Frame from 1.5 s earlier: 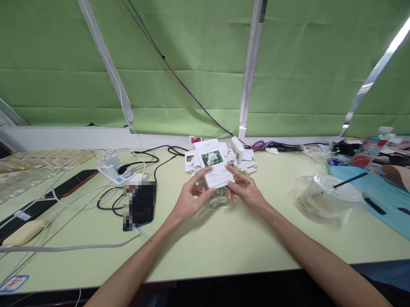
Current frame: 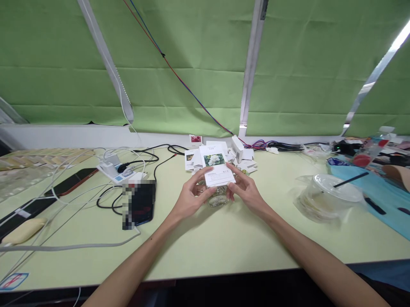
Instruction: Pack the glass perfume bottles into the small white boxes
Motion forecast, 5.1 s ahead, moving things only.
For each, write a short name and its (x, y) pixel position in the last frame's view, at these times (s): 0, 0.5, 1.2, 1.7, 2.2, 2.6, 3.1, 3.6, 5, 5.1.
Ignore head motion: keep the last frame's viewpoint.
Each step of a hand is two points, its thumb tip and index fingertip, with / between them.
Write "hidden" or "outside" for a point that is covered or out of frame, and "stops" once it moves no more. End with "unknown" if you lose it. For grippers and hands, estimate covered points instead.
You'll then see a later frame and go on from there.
white perfume box with flower picture: (216, 166) (217, 166) (218, 166) (218, 166) (218, 165) (216, 167) (215, 181) (222, 188) (224, 201) (224, 201)
left hand: (216, 187)/(213, 169) (217, 187)/(213, 169) (216, 186)/(214, 170) (215, 187)/(213, 166) (212, 181)/(205, 162) (205, 174)/(204, 168) (205, 175)/(204, 168) (213, 185)/(210, 166) (218, 199)/(215, 174) (218, 201)/(216, 174)
right hand: (228, 183)/(225, 163) (228, 182)/(225, 164) (228, 181)/(225, 164) (233, 178)/(227, 163) (231, 177)/(234, 159) (231, 179)/(231, 164) (235, 175)/(230, 166) (236, 178)/(230, 170) (215, 210)/(226, 168) (214, 212)/(225, 169)

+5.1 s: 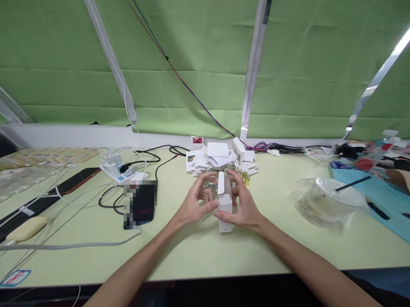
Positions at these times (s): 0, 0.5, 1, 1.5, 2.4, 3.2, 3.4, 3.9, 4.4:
white perfume box with flower picture: (225, 202) (222, 203) (214, 205) (218, 203) stops
left hand: (219, 202)/(217, 175) (218, 202)/(216, 174) (205, 185)/(214, 169) (205, 178)/(210, 173) (213, 186)/(212, 177) (213, 187)/(212, 181) (212, 186)/(213, 182) (210, 185)/(213, 181) (210, 184)/(205, 178)
right hand: (214, 213)/(226, 170) (214, 214)/(224, 171) (224, 194)/(225, 172) (226, 191)/(228, 173) (228, 188)/(230, 175) (233, 184)/(228, 181) (232, 184)/(227, 181) (231, 185)/(227, 181) (232, 185)/(230, 179)

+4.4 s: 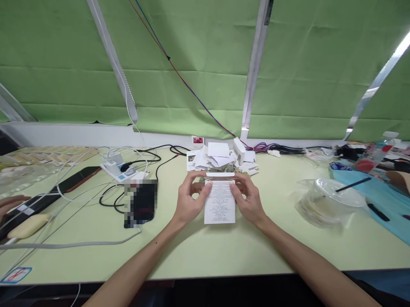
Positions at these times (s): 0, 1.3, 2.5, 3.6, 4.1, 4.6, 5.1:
white perfume box with flower picture: (220, 200) (219, 203) (220, 196) (217, 200) (217, 197) (238, 184) (246, 184)
left hand: (211, 184)/(206, 177) (209, 182)/(211, 181) (205, 179)/(207, 176) (216, 188)/(207, 176) (215, 185)/(201, 178) (198, 173)/(198, 172) (200, 173)/(200, 175)
right hand: (232, 185)/(231, 179) (229, 188)/(226, 176) (235, 180)/(230, 175) (229, 187)/(231, 178) (229, 186)/(235, 180) (249, 175)/(257, 168) (244, 180)/(256, 175)

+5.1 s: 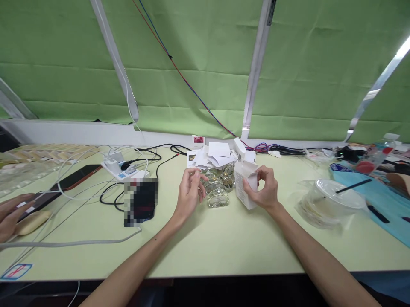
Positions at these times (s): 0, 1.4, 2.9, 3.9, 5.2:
white perfume box with flower picture: (246, 183) (262, 170) stops
small white cardboard box: (219, 149) (219, 149) (219, 149) hidden (218, 170)
left hand: (200, 172)/(201, 174) (203, 174)/(205, 179) (201, 178)/(204, 184) (200, 178)/(202, 184) (203, 180)/(206, 186)
right hand: (244, 180)/(256, 175) (262, 164)/(269, 165) (233, 171)/(232, 166) unknown

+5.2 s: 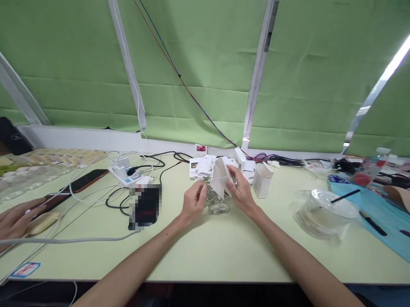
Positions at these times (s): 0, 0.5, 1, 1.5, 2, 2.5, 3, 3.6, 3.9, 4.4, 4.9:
small white cardboard box: (220, 177) (233, 180) (228, 185) (229, 186) (230, 182) stops
left hand: (206, 187)/(208, 192) (217, 199)/(213, 192) (225, 212)/(216, 187) (220, 204)/(216, 184) (218, 201)/(215, 184) (217, 199)/(215, 184) (219, 199)/(215, 184) (221, 200)/(216, 185) stops
right hand: (226, 181)/(225, 166) (237, 186)/(230, 170) (235, 193)/(228, 172) (238, 190)/(230, 172) (238, 183)/(227, 173) (239, 181)/(226, 175) (236, 183)/(226, 175) (234, 185)/(225, 176) stops

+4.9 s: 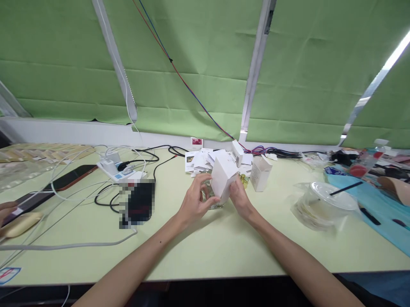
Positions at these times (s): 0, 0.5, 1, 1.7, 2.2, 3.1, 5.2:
left hand: (219, 196)/(213, 180) (219, 195)/(212, 179) (218, 195)/(212, 179) (218, 193)/(211, 178) (218, 193)/(212, 183) (222, 198)/(214, 183) (222, 198)/(215, 193)

